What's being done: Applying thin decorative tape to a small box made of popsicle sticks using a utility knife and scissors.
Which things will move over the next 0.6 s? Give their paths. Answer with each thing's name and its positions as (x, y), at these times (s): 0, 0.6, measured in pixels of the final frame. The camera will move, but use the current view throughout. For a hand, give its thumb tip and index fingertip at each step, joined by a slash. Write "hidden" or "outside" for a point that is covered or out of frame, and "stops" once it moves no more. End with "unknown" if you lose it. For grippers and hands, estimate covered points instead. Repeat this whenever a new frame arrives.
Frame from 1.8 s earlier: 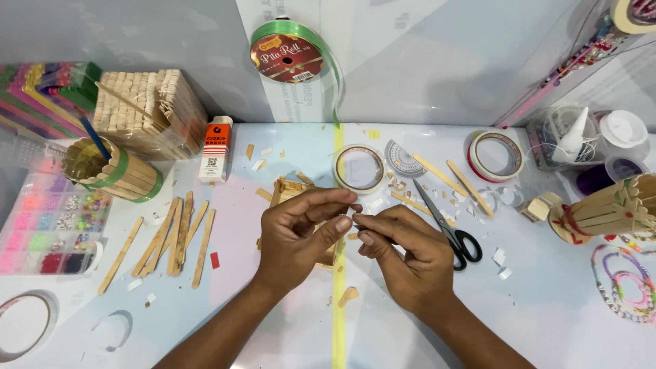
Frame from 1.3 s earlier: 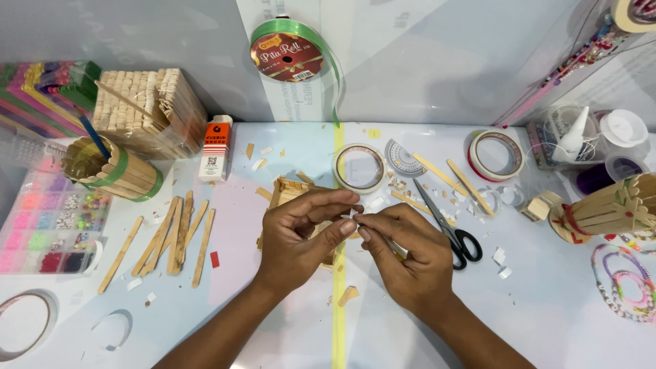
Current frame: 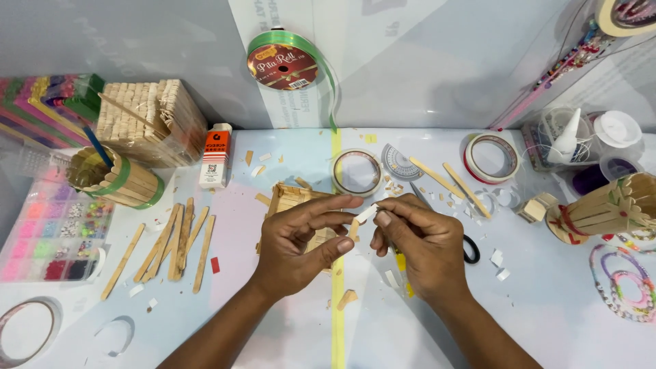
small wooden stick piece: (354, 230) (274, 172)
yellow utility knife: (401, 262) (393, 242)
left hand: (352, 241)/(351, 202) (258, 177)/(265, 142)
right hand: (382, 218)/(371, 209) (364, 234)/(353, 227)

